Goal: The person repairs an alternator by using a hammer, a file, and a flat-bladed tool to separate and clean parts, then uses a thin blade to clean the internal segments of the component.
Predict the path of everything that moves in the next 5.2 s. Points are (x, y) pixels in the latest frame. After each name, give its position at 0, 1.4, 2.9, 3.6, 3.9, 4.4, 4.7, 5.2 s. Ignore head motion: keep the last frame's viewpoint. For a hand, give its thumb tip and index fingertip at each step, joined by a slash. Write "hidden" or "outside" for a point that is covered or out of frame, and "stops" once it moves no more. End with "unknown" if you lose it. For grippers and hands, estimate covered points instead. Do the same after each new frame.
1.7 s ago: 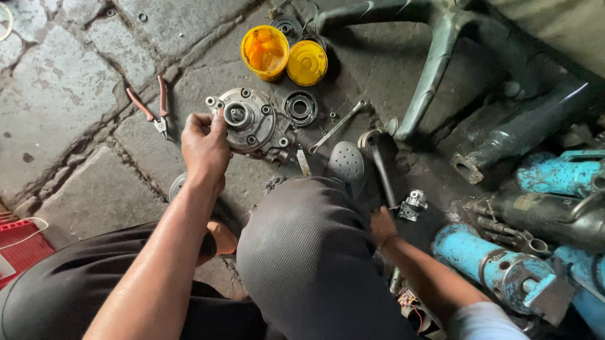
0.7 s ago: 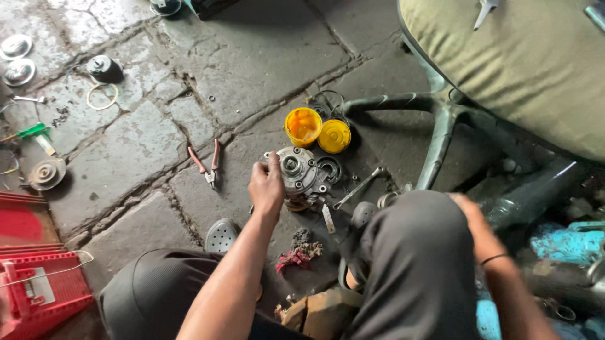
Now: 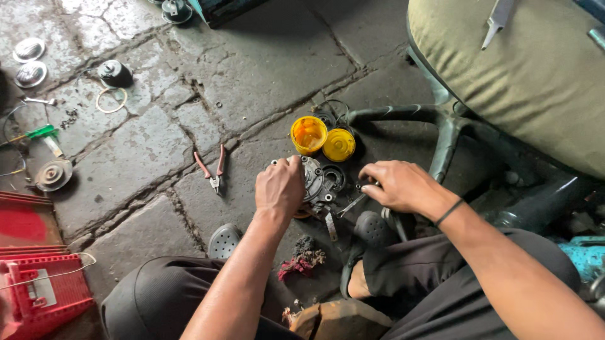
silver metal alternator body: (308, 184) (334, 158) (315, 139) (299, 141) (302, 141) (310, 141) stops
long flat metal file: (500, 13) (500, 13) (483, 32) (310, 126) stops
left hand: (299, 167)/(293, 167) (283, 130)/(286, 140) (287, 121)/(283, 135) (276, 113)/(271, 133) (277, 115)/(268, 135) (288, 114)/(276, 133) (285, 115)/(276, 135) (285, 118)/(277, 138)
right hand: (364, 189)/(364, 176) (378, 186)/(382, 171) (479, 25)/(470, 46) (325, 153)/(313, 115) (325, 151)/(306, 117) (333, 148)/(306, 119) stops

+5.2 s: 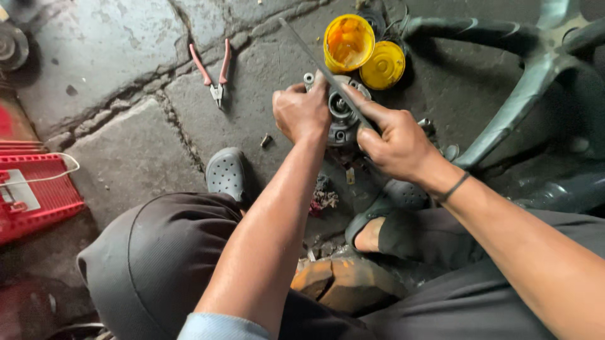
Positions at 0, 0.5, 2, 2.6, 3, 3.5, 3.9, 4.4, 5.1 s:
silver metal alternator body: (339, 110) (332, 114) (333, 124) (334, 122) (335, 121) (329, 120) (330, 117) stops
long flat metal file: (348, 100) (343, 106) (333, 111) (332, 106) (335, 102) (356, 113) (335, 109) (343, 110) (351, 108)
left hand: (322, 72)/(304, 91) (316, 81)/(300, 96) (323, 86)/(302, 104) (322, 82)/(303, 101) (321, 82)/(302, 100) (315, 84)/(297, 102) (317, 80)/(299, 100) (322, 79)/(300, 98) (323, 73)/(303, 95)
right hand: (367, 136)/(346, 89) (359, 134)/(338, 86) (329, 145)/(343, 101) (336, 148)/(346, 97) (335, 146)/(346, 95) (348, 153)/(363, 109) (335, 140)/(343, 97) (352, 139)/(339, 89) (373, 136)/(337, 90)

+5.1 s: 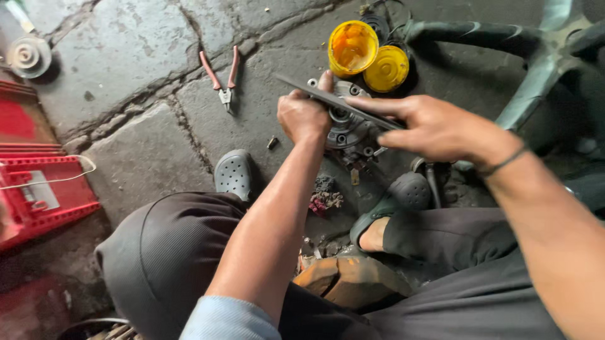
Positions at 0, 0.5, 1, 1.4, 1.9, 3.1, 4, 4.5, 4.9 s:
silver metal alternator body: (342, 117) (342, 115) (345, 111) (342, 109) (341, 108) (317, 112) (333, 109) (338, 104) (337, 100)
long flat metal file: (364, 114) (364, 120) (350, 100) (350, 110) (345, 112) (350, 105) (355, 105) stops
left hand: (334, 76)/(313, 97) (331, 75)/(311, 94) (330, 74)/(311, 94) (331, 69)/(309, 90) (325, 70)/(306, 91) (300, 68)/(296, 90) (319, 70)/(300, 92) stops
right hand: (385, 143)/(350, 95) (371, 149)/(359, 99) (356, 141)/(356, 85) (355, 148)/(358, 90) (344, 144)/(357, 86) (351, 127)/(353, 76) (353, 123)/(366, 67) (354, 123)/(368, 68) (353, 116)/(370, 62)

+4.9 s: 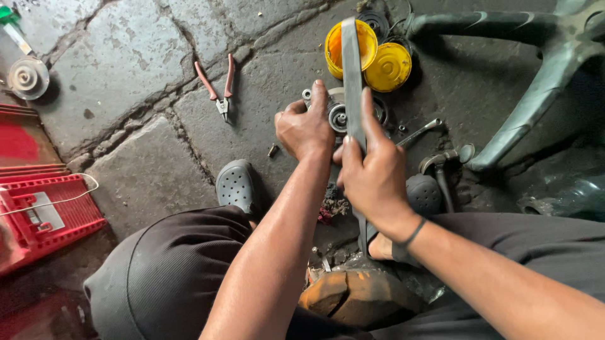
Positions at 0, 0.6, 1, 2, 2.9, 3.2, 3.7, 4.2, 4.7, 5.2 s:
silver metal alternator body: (339, 120) (346, 125) (348, 124) (343, 130) (354, 131) (373, 130) (361, 114) (341, 109) (339, 97) (344, 99)
long flat metal file: (355, 125) (353, 132) (349, 132) (350, 146) (403, 139) (416, 141) (414, 130) (430, 109) (436, 123) (450, 113)
thin yellow-stained blade: hidden hidden hidden (341, 189) (341, 189) (341, 189) (341, 189) (341, 189) (341, 189) (389, 129)
left hand: (321, 86)/(306, 107) (328, 88)/(313, 108) (333, 88)/(316, 107) (328, 89)/(314, 94) (344, 91)/(329, 104) (375, 89)/(356, 108) (407, 82)/(369, 107) (375, 76)/(344, 96) (374, 63)/(345, 91) (377, 69)/(344, 99)
right hand: (350, 137)/(368, 84) (356, 141)/(375, 88) (356, 139)/(379, 87) (342, 141)/(395, 114) (412, 112)/(414, 113) (419, 115)/(420, 119) (423, 100)/(414, 107) (423, 120)/(432, 111) (420, 160)/(430, 150) (372, 171)/(387, 160)

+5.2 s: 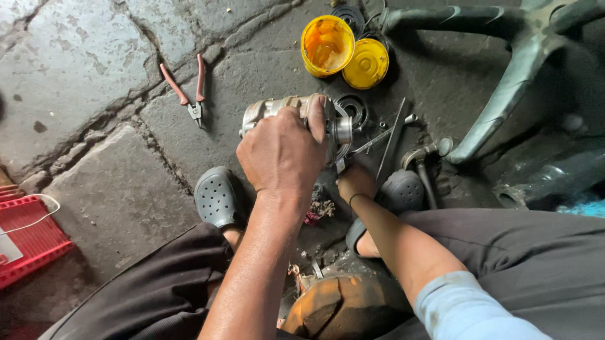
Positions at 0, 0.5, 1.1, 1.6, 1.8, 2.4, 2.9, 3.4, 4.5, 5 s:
silver metal alternator body: (295, 129) (300, 138) (309, 135) (312, 140) (308, 140) (308, 142) (309, 143) (306, 143) (310, 136) (308, 134)
thin yellow-stained blade: (341, 166) hidden (390, 137) (390, 132) (387, 134) (385, 133) (386, 136) (377, 131) (399, 116) (372, 120)
left hand: (321, 98)/(295, 129) (331, 112)/(294, 119) (335, 101)/(310, 129) (337, 110)/(308, 128) (330, 107)/(308, 127) (329, 109)/(308, 128) (327, 109)/(309, 130) (323, 109)/(307, 129) stops
right hand: (338, 178)/(350, 165) (360, 143)/(360, 134) (369, 138)/(371, 114) (368, 139)/(369, 115) (365, 140)/(365, 117) (365, 140)/(366, 117) (363, 139)/(364, 115) (359, 136)/(360, 111) (375, 119)/(381, 109) (365, 127)/(365, 105)

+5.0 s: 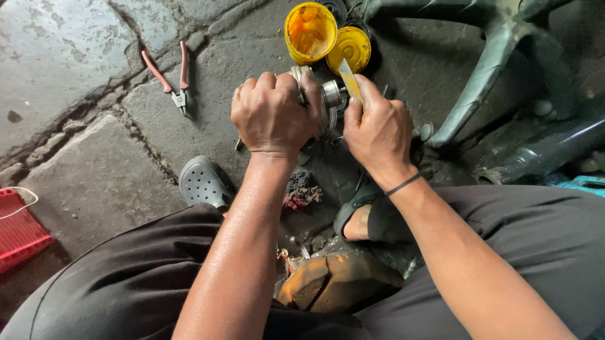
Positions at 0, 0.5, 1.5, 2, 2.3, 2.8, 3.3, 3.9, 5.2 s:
silver metal alternator body: (291, 102) (297, 104) (287, 100) (287, 97) (283, 96) (277, 94) (280, 95) (274, 95) (269, 99)
thin yellow-stained blade: (351, 81) (354, 82) hidden hidden (355, 95) (339, 99) (334, 97) (341, 105) (326, 140)
left hand: (307, 71)/(291, 92) (312, 73)/(296, 94) (320, 89)/(301, 91) (330, 100)/(307, 106) (307, 72)/(279, 74) (264, 56)/(230, 65) (259, 52)/(237, 60) (254, 55)/(231, 63) (250, 57)/(229, 65)
right hand: (354, 97)/(356, 74) (357, 99)/(359, 75) (340, 142)/(340, 124) (347, 141)/(349, 139) (360, 107)/(356, 105) (341, 111)/(345, 104) (335, 120)/(340, 113) (338, 122)/(348, 102) (322, 153)/(329, 133)

